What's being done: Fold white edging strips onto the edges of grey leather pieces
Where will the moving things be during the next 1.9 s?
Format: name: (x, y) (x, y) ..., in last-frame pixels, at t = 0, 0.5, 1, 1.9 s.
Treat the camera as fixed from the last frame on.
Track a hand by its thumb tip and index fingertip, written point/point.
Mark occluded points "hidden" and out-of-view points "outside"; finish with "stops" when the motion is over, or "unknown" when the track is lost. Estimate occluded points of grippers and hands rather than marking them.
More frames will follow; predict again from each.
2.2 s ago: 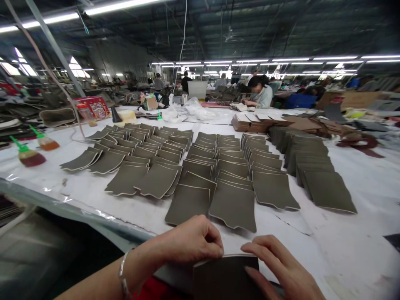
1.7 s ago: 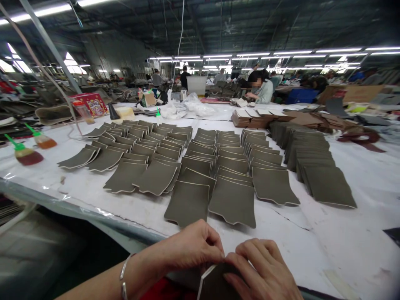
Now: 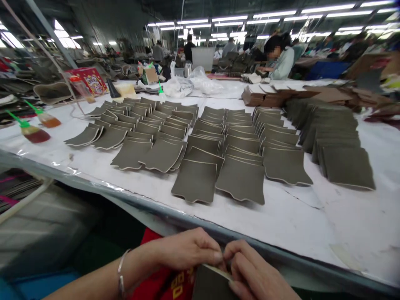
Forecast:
grey leather piece with white edge: (212, 285) (214, 288) (219, 293) outside
left hand: (227, 261)/(217, 281) (206, 283)/(217, 289) (212, 287)/(232, 299) (230, 286)/outside
right hand: (237, 277)/(240, 293) (235, 277)/(229, 291) (235, 279)/(230, 292) outside

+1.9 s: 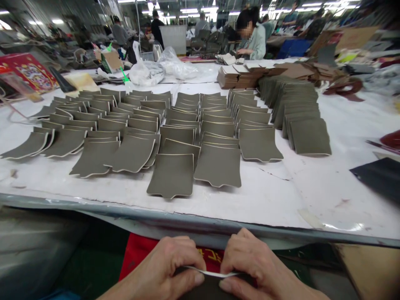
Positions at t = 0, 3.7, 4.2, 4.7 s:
grey leather piece with white edge: (209, 289) (315, 143) stops
grey leather piece with white edge: (259, 144) hidden (206, 242) (205, 259)
left hand: (208, 274)/(203, 295) (201, 188)/(206, 191) (198, 233)/(199, 239) (211, 247)/(206, 247)

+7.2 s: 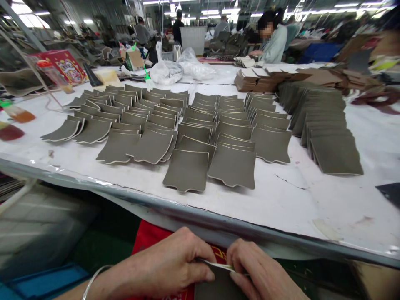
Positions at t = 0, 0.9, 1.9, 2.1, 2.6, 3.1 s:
grey leather piece with white edge: (217, 284) (231, 288) (238, 287) (240, 284) (232, 283) (240, 286)
left hand: (207, 278)/(201, 284) (226, 275)/(222, 294) (225, 279)/(221, 288) (219, 264)/(217, 279) (226, 263)/(237, 271) (238, 259)/(234, 275)
right hand: (236, 271)/(236, 283) (238, 276)/(236, 281) (278, 279)/outside (275, 275)/(273, 299) (241, 265)/(241, 283) (240, 265)/(245, 288)

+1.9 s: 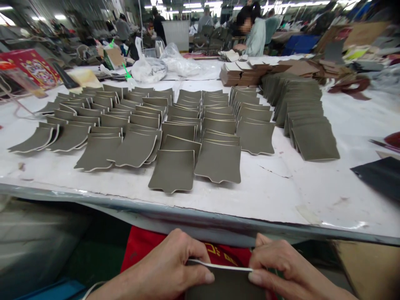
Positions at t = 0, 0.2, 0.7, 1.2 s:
left hand: (212, 278)/(208, 286) (205, 263)/(204, 278) (212, 261)/(223, 268) (224, 255)/(220, 272)
right hand: (258, 272)/(260, 296) (257, 268)/(259, 290) (226, 262)/(228, 278) (225, 262)/(232, 283)

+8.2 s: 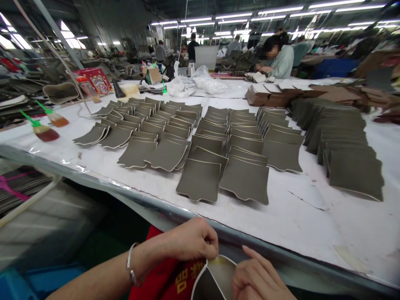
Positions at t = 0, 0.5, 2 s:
grey leather piece with white edge: (216, 282) (219, 287) (234, 295)
left hand: (209, 257)/(212, 262) (222, 265)/(218, 274) (228, 278)/(238, 299)

